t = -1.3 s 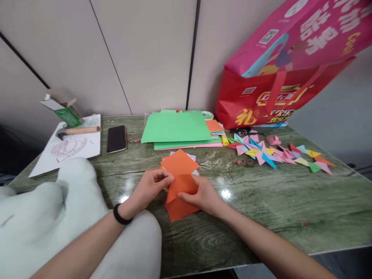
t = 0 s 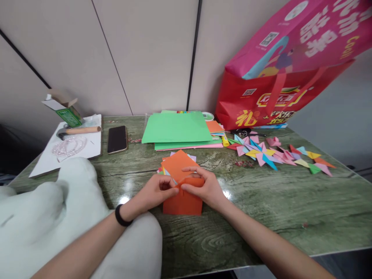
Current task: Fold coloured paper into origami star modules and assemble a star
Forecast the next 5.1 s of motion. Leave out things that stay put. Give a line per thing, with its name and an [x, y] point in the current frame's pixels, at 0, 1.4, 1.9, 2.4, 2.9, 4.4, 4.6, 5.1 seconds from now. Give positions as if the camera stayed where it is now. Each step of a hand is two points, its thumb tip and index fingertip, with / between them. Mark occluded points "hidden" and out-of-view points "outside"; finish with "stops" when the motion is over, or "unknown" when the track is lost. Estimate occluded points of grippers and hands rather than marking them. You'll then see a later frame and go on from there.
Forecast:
orange origami paper sheet: [183, 197] [182, 204] [182, 202] [181, 203] [187, 186] [180, 199] [179, 198] [179, 195]
left hand: [183, 191]/[175, 196] [182, 190]/[178, 195] [179, 188]/[178, 192] [175, 185]/[178, 193] [169, 175]/[172, 180] [176, 177]/[173, 188] [176, 177]/[173, 189] [180, 184]/[165, 191]
right hand: [182, 186]/[182, 172] [183, 185]/[180, 183] [190, 178]/[188, 181] [182, 185]/[181, 187] [192, 173]/[193, 172] [185, 182]/[175, 177] [182, 186]/[178, 175] [182, 185]/[184, 176]

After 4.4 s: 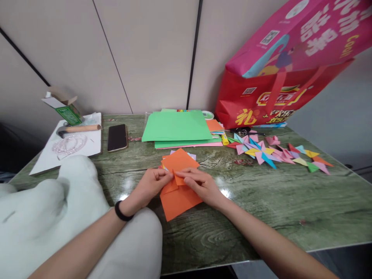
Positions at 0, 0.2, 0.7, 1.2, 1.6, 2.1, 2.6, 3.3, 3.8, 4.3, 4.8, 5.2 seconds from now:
left hand: [176, 174]/[173, 186] [176, 175]/[173, 187] [179, 181]/[165, 189] [181, 183]/[170, 191] [182, 184]/[174, 192] [183, 190]/[168, 194] [183, 192]/[170, 196] [183, 186]/[168, 190] [181, 176]/[171, 190] [183, 187]/[169, 192] [184, 191]/[172, 195] [183, 187]/[168, 191]
right hand: [185, 179]/[175, 175] [182, 183]/[178, 173] [182, 183]/[183, 174] [182, 183]/[183, 174] [182, 183]/[183, 174] [182, 179]/[182, 179] [182, 178]/[185, 183] [179, 180]/[186, 185] [180, 179]/[187, 185] [179, 180]/[185, 185] [182, 176]/[185, 182] [183, 176]/[185, 182]

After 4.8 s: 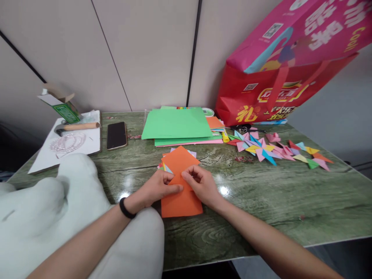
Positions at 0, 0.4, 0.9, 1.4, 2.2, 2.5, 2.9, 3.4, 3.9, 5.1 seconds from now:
orange origami paper sheet: [183, 197] [182, 194] [181, 200] [180, 190] [183, 171] [183, 165] [185, 159] [182, 164] [185, 162] [187, 162]
left hand: [185, 188]/[172, 192] [184, 184]/[169, 188] [180, 177]/[177, 188] [172, 169]/[172, 178] [174, 169]/[173, 166] [177, 175]/[180, 168] [175, 175]/[179, 170] [177, 175]/[179, 171] [176, 174]/[178, 173] [177, 173]/[176, 168]
right hand: [183, 173]/[186, 180] [183, 174]/[186, 179] [182, 180]/[185, 184] [191, 174]/[191, 178] [194, 169]/[193, 167] [199, 172]/[194, 171] [191, 178]/[189, 177] [191, 177]/[188, 176] [188, 176]/[192, 174] [188, 173]/[192, 175]

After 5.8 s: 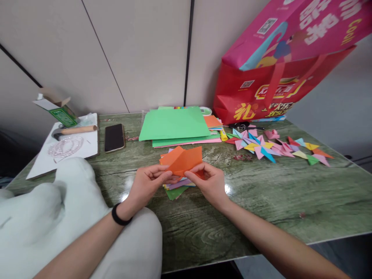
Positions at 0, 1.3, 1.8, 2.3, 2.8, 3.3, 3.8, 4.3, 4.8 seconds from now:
orange origami paper sheet: [185, 163] [182, 166] [181, 166] [181, 166] [181, 166] [180, 167] [181, 166] [180, 167] [179, 170]
left hand: [173, 173]/[173, 170] [178, 179]/[179, 175] [178, 180]/[178, 173] [178, 180]/[178, 175] [177, 179]/[177, 173] [176, 178]/[178, 177] [178, 183]/[180, 176] [178, 181]/[181, 178] [180, 181]/[179, 180]

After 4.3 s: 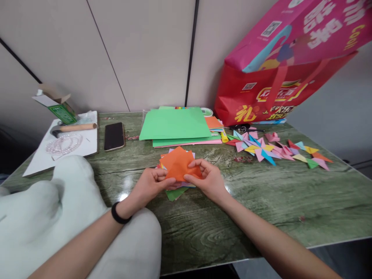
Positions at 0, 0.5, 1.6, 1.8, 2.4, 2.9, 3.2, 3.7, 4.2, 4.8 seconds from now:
orange origami paper sheet: [181, 167] [180, 170] [180, 168] [180, 166] [176, 163] [178, 166] [182, 175] [185, 170] [187, 175] [184, 185]
left hand: [179, 181]/[182, 179] [180, 182]/[180, 181] [181, 182]/[180, 180] [178, 180]/[179, 176] [173, 174]/[173, 171] [175, 178]/[175, 173] [180, 187]/[177, 186] [175, 176]/[179, 175] [176, 177]/[179, 172] [178, 178]/[178, 182]
right hand: [185, 177]/[189, 169] [184, 178]/[188, 171] [185, 180]/[190, 170] [187, 177]/[193, 166] [197, 163]/[204, 157] [185, 181]/[185, 172] [186, 181]/[183, 167] [188, 174]/[190, 163] [189, 175]/[190, 160] [185, 175]/[186, 168]

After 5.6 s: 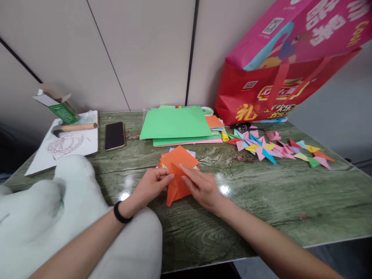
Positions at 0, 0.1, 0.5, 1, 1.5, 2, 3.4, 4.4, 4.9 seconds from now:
orange origami paper sheet: [178, 184] [178, 185] [179, 188] [180, 191] [180, 195] [179, 195] [179, 191] [178, 195] [179, 195]
left hand: [178, 177]/[177, 185] [178, 177]/[177, 184] [178, 177]/[176, 186] [177, 179]/[173, 189] [182, 184]/[173, 193] [182, 181]/[174, 191] [182, 180]/[170, 191] [181, 192]/[165, 192] [184, 189]/[168, 193]
right hand: [184, 179]/[176, 168] [185, 180]/[177, 165] [185, 180]/[172, 170] [183, 176]/[177, 173] [179, 185]/[181, 182] [178, 185]/[184, 182] [181, 184]/[182, 178] [181, 180]/[180, 177] [182, 180]/[180, 176]

